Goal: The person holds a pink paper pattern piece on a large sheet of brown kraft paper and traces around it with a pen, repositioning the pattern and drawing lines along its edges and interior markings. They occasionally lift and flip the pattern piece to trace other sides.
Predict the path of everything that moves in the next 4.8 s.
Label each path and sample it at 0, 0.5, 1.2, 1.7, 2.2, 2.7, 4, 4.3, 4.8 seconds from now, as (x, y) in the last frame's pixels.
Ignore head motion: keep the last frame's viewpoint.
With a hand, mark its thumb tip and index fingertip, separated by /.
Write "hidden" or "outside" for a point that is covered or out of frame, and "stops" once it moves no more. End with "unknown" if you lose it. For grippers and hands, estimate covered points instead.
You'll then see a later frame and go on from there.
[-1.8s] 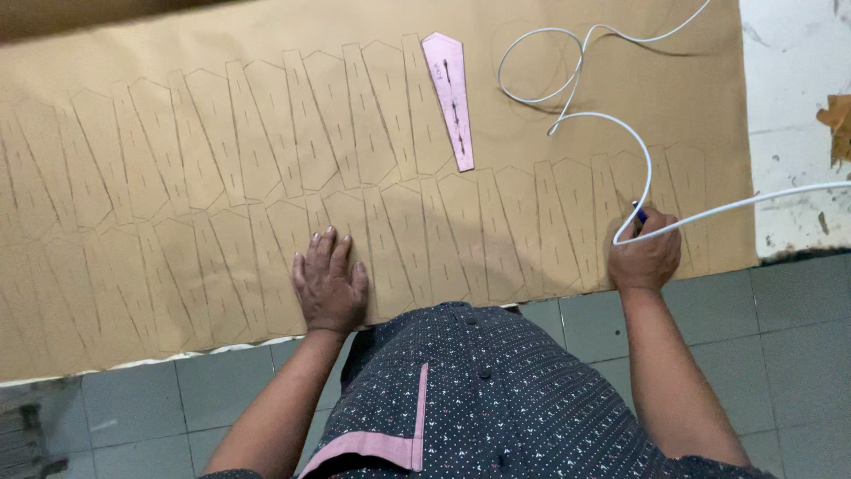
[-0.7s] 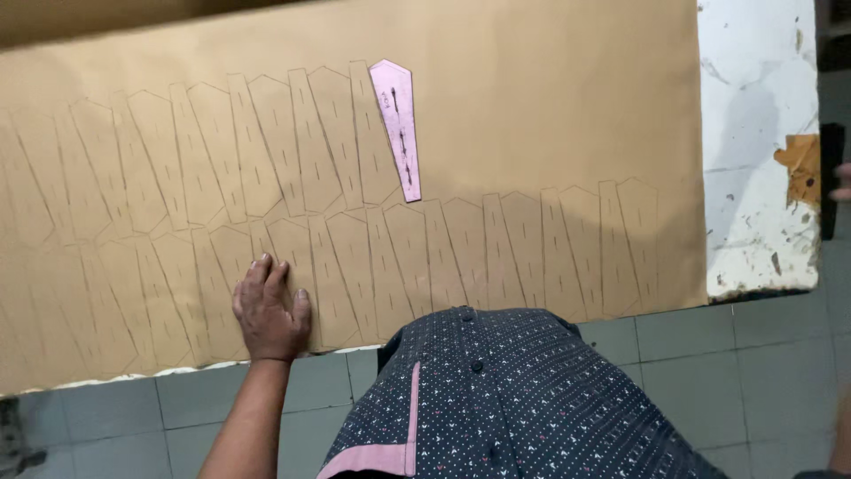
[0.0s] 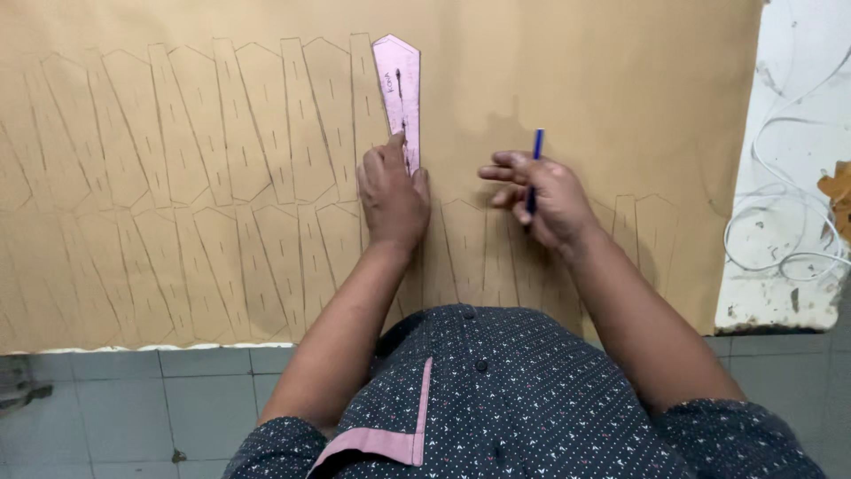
pink paper pattern piece: (402, 109) (394, 107) (454, 174) (441, 118) stops
blue pen: (535, 176) (473, 162) (532, 157) (498, 129) (496, 129) (495, 148) (489, 160) (490, 161) (450, 123)
left hand: (420, 177)/(398, 137) (421, 171)/(389, 151) (429, 141)/(439, 124) (438, 161)/(438, 111) (440, 160)/(440, 111) (440, 161)/(441, 112) (439, 165)/(443, 118) (440, 163)/(441, 118) (495, 200)/(484, 173)
right hand: (524, 159)/(503, 160) (452, 163)/(441, 158) (499, 176)/(490, 179) (464, 142)/(478, 133) (462, 143)/(477, 135) (472, 177)/(480, 125) (471, 193)/(472, 132) (474, 194)/(477, 133) (440, 138)/(449, 133)

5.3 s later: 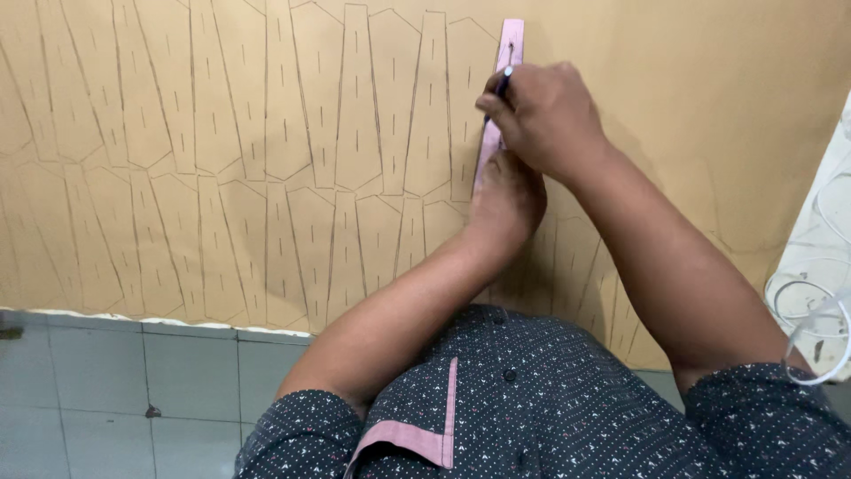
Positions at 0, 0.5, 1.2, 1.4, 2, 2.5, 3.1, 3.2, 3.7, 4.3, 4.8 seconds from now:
pink paper pattern piece: (495, 122) (503, 109) (509, 115) (510, 115) (507, 115) (505, 117) (507, 118) (507, 118) (505, 121) (504, 119) (541, 133)
blue pen: (499, 90) (515, 3) (556, 74) (557, 184) (521, 216) (537, 174) (547, 100) (545, 99) (551, 41) (555, 111) (623, 104)
left hand: (528, 169)/(518, 148) (515, 161)/(514, 158) (489, 167)/(504, 133) (492, 170)/(504, 131) (487, 167)/(479, 152) (484, 154)/(482, 149) (487, 156)/(481, 151) (488, 156)/(481, 153) (487, 159)/(482, 153) (485, 161)/(497, 108) (477, 149)/(481, 81)
right hand: (478, 104)/(497, 101) outside (543, 74)/(549, 76) (541, 183)/(546, 181) (503, 219)/(510, 210) (521, 173)/(526, 170) (527, 102)/(533, 101) (526, 99)/(534, 98) (532, 39)/(539, 40) (543, 124)/(530, 113) (594, 118)/(573, 113)

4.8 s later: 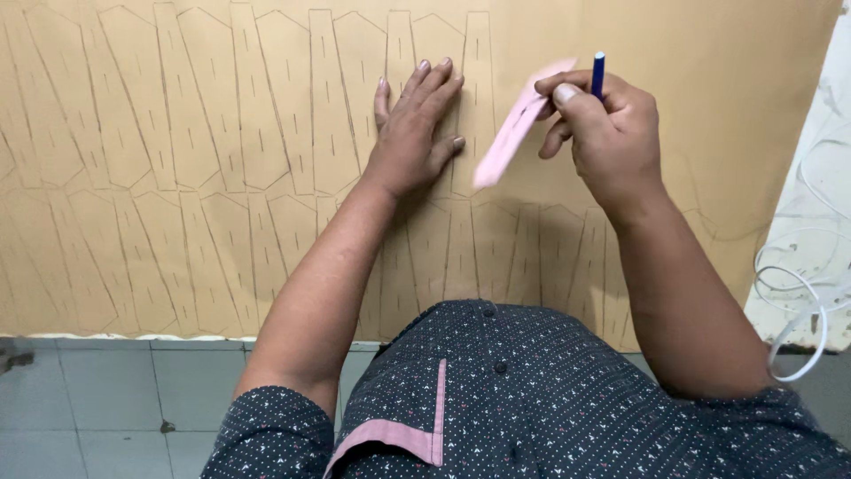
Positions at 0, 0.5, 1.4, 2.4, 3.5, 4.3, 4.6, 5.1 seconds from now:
pink paper pattern piece: (519, 124) (513, 106) stops
blue pen: (597, 88) (564, 99) (560, 99) (555, 102) (554, 68) (550, 93) stops
left hand: (460, 144)/(458, 76) (500, 156)/(496, 83) (498, 154)/(496, 86) (497, 155)/(496, 88) (516, 183)/(508, 132) (498, 169)/(505, 106) (499, 168)/(504, 109) (497, 164)/(508, 136)
right hand: (570, 104)/(549, 101) (524, 117)/(538, 97) (520, 118)/(535, 104) (521, 123)/(537, 87) (526, 73)/(535, 78) (526, 130)/(539, 68) stops

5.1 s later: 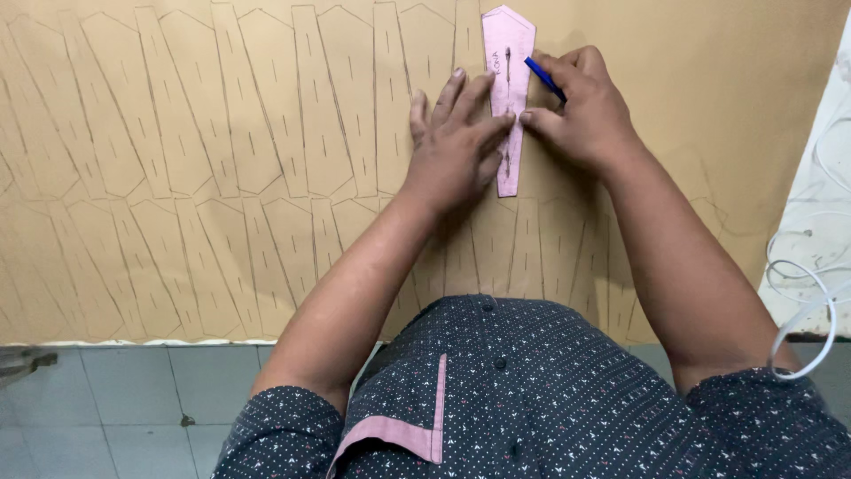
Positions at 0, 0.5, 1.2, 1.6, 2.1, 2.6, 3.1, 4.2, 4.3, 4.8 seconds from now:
blue pen: (548, 80) (512, 96) outside outside (570, 58) (554, 207) (529, 200) (538, 142) (538, 155) (547, 75)
left hand: (496, 154)/(506, 125) (513, 186)/(514, 144) (516, 166)/(514, 140) (507, 164)/(510, 136) (499, 166)/(507, 138) (495, 168)/(506, 123) (492, 125)/(506, 122) (494, 135)/(490, 130) stops
right hand: (527, 119)/(536, 58) (492, 107)/(510, 109) outside outside (552, 56)/(560, 54) (536, 207)/(540, 202) (510, 199)/(516, 188) (521, 141)/(526, 132) (522, 151)/(527, 144) (531, 75)/(536, 66)

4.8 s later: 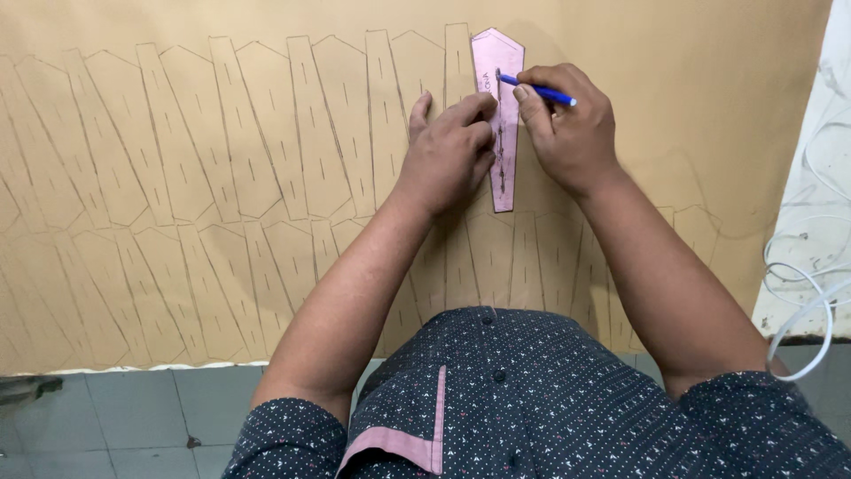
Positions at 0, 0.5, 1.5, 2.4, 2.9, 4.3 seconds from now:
pink paper pattern piece: (503, 116) (502, 115) (536, 121) stops
blue pen: (537, 90) (556, 48) (585, 167) (578, 162) (578, 162) (574, 172)
left hand: (491, 155)/(484, 149) (498, 186)/(483, 144) (513, 179)/(515, 114) (511, 171)/(518, 119) (511, 175)/(516, 121) (515, 188)/(525, 142)
right hand: (522, 91)/(526, 82) (545, 66)/(538, 60) (551, 175)/(562, 170) (546, 172)/(556, 148) stops

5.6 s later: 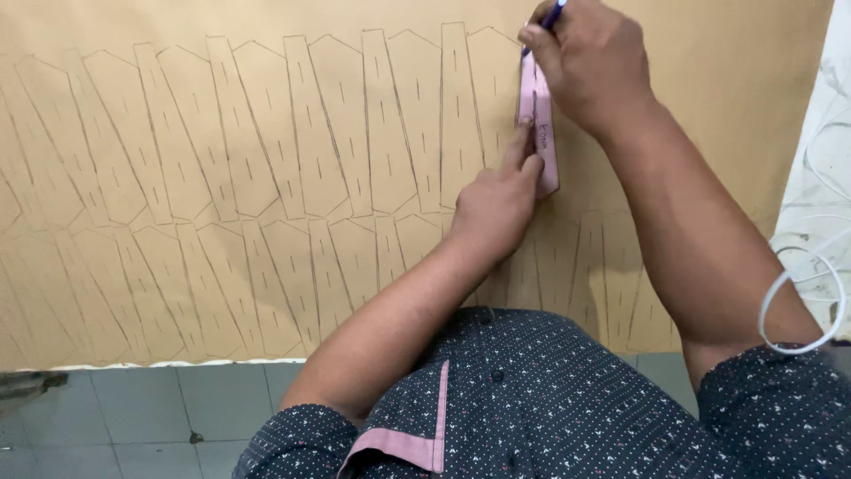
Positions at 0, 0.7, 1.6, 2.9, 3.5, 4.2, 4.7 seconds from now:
blue pen: (544, 25) (566, 10) (596, 198) (546, 175) (565, 180) (574, 119) (574, 79)
left hand: (530, 188)/(533, 166) (515, 185)/(528, 163) (507, 175)/(521, 149) (507, 145)/(514, 149) (514, 172)/(512, 152) stops
right hand: (526, 35)/(539, 36) (577, 0)/(582, 9) (581, 194)/(588, 194) (530, 175)/(538, 169) (549, 175)/(558, 173) (562, 116)/(567, 111) (561, 75)/(566, 75)

